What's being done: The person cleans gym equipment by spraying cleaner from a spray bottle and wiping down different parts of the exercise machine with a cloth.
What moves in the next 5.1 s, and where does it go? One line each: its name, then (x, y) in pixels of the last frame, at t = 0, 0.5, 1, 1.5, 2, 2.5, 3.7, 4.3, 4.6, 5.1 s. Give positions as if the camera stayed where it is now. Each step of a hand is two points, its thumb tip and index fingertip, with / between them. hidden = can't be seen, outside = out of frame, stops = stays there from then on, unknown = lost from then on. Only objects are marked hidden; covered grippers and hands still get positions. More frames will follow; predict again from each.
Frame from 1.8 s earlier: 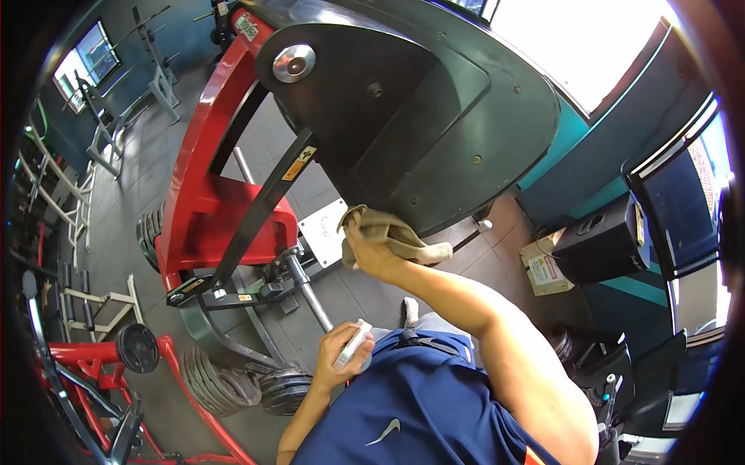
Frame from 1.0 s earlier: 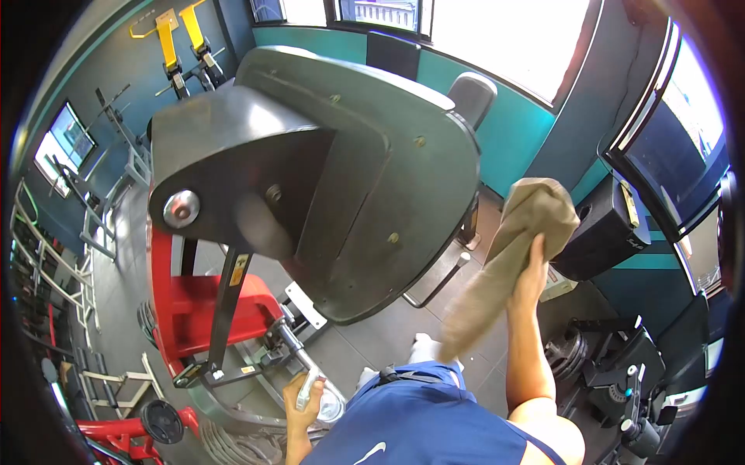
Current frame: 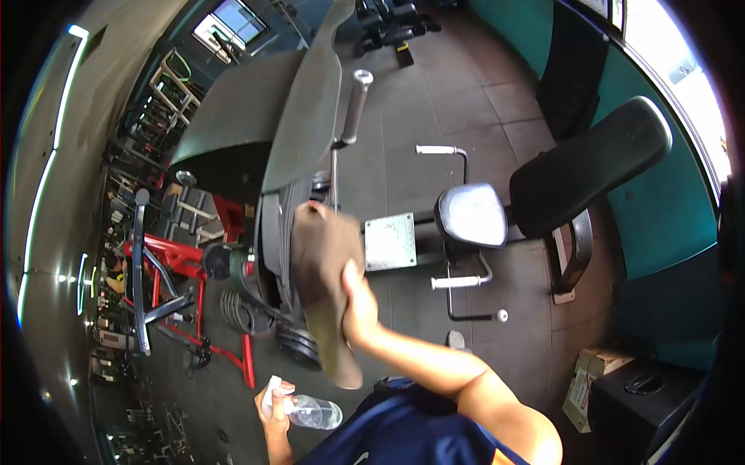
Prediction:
brown cleaning cloth: (324, 285) (423, 383) (460, 439) (674, 221) (636, 283) (573, 221) (561, 249) (552, 212) (547, 126) outside
clear spray bottle: (303, 409) (365, 453) (502, 462) (645, 209) (607, 240) (569, 240) (585, 240) (580, 225) (591, 212) (649, 190)
left hand: (274, 389)/(287, 388) (361, 448)/(360, 437) outside/(509, 426) unknown
right hand: (347, 263)/(325, 255) (424, 370)/(417, 368) outside/(488, 431) (651, 246)/(634, 184) (621, 275)/(595, 230) (583, 268)/(557, 240) (589, 265)/(571, 229) (605, 271)/(567, 220) (613, 256)/(553, 214) outside

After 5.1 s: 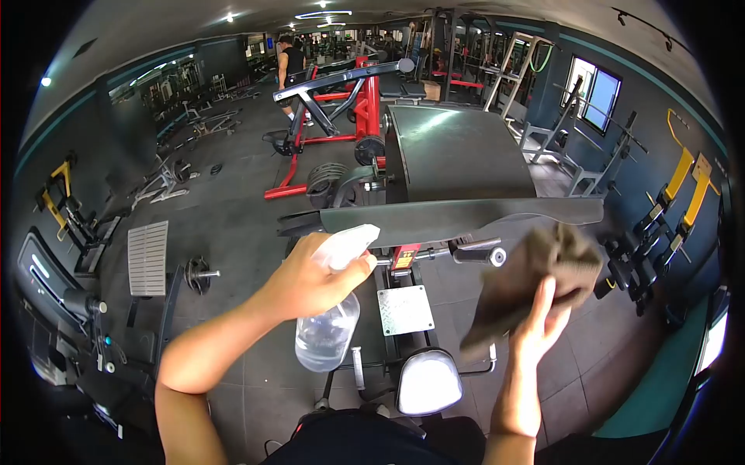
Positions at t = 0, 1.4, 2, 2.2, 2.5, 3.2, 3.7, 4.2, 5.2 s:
brown cleaning cloth: (536, 277) (340, 240) (540, 342) (571, 339) (623, 258) (577, 210) (523, 225) (249, 293) (510, 277)
clear spray bottle: (329, 308) (276, 376) (546, 296) (555, 270) (553, 274) (368, 376) (306, 394) (243, 404) (329, 382)
left hand: (369, 261)/(371, 243) (290, 364)/(289, 360) (564, 269)/(574, 246) (586, 229)/(574, 231) (580, 240)/(570, 233) (382, 352)/(374, 352) (316, 374)/(309, 376) (255, 386)/(251, 388) (339, 370)/(338, 368)
right hand: (539, 278)/(546, 257) (281, 245)/(288, 247) (569, 337)/(550, 332) (604, 335)/(589, 327) (637, 247)/(624, 248) (577, 202)/(578, 198) (505, 210)/(509, 207) (256, 288)/(260, 287) (554, 265)/(542, 256)

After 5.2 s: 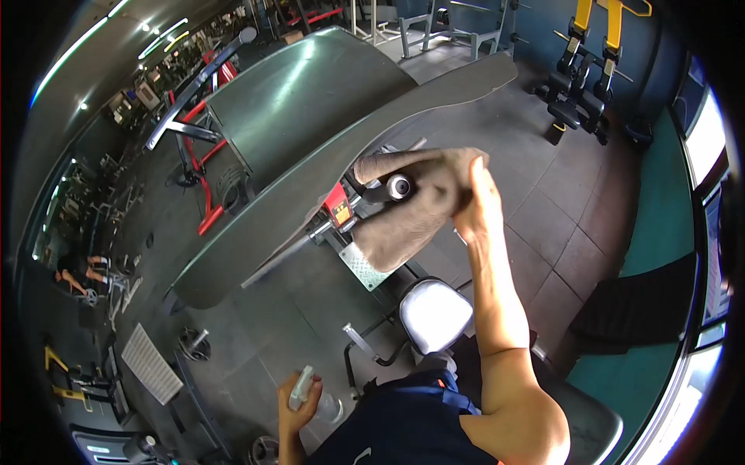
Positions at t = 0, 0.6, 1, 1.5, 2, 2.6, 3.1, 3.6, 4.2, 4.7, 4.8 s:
brown cleaning cloth: (425, 203) (481, 283) (456, 320) (358, 349) (334, 348) (327, 320) (336, 334) (346, 330) (361, 331) (404, 321) (418, 323)
clear spray bottle: (318, 401) (398, 320) (385, 336) (302, 351) (241, 361) (342, 397) (286, 377) (307, 366) (322, 371) (342, 356) (349, 352)
left hand: (319, 385)/(317, 382) (396, 304)/(415, 293) (395, 327)/(413, 318) (315, 364)/(337, 351) (248, 354)/(256, 342) (355, 399)/(361, 381) (308, 347)/(312, 317) (323, 349)/(328, 323) (341, 346)/(347, 316) (375, 330)/(385, 314) (384, 328)/(394, 315)
right hand: (475, 160)/(455, 155) (514, 277)/(493, 235) (483, 309)/(500, 322) (381, 338)/(344, 280) (371, 332)/(386, 318) (323, 300)/(324, 298) (328, 309)/(324, 308) (335, 306)/(322, 294) (352, 314)/(344, 293) (423, 321)/(417, 315) (439, 323)/(433, 320)

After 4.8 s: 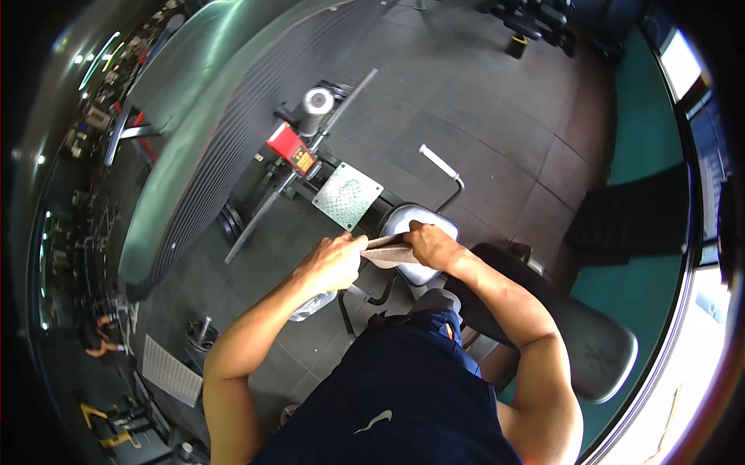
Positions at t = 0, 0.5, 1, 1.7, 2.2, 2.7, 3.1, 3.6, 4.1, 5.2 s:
brown cleaning cloth: (388, 250) (421, 207) (414, 218) (419, 198) (296, 107) (329, 100) (317, 101) (331, 127) (326, 172) (309, 132)
clear spray bottle: (319, 296) (348, 220) (359, 244) (362, 240) (301, 281) (304, 214) (305, 181) (287, 313) (298, 353) (291, 185)
left hand: (350, 262)/(358, 246) (387, 216)/(396, 204) (377, 232)/(389, 220) (358, 235)/(360, 232) (290, 272)/(295, 263) (307, 184)/(306, 177) (314, 167)/(308, 148) (286, 298)/(283, 297) (287, 334)/(286, 332) (289, 152)/(285, 152)
right hand: (412, 246)/(406, 244) (448, 226)/(439, 219) (411, 246)/(409, 237) (410, 203)/(410, 199) (295, 101)/(297, 90) (324, 61)/(301, 71) (321, 60)/(303, 56) (296, 130)/(307, 115) (335, 148)/(336, 142) (292, 125)/(284, 123)

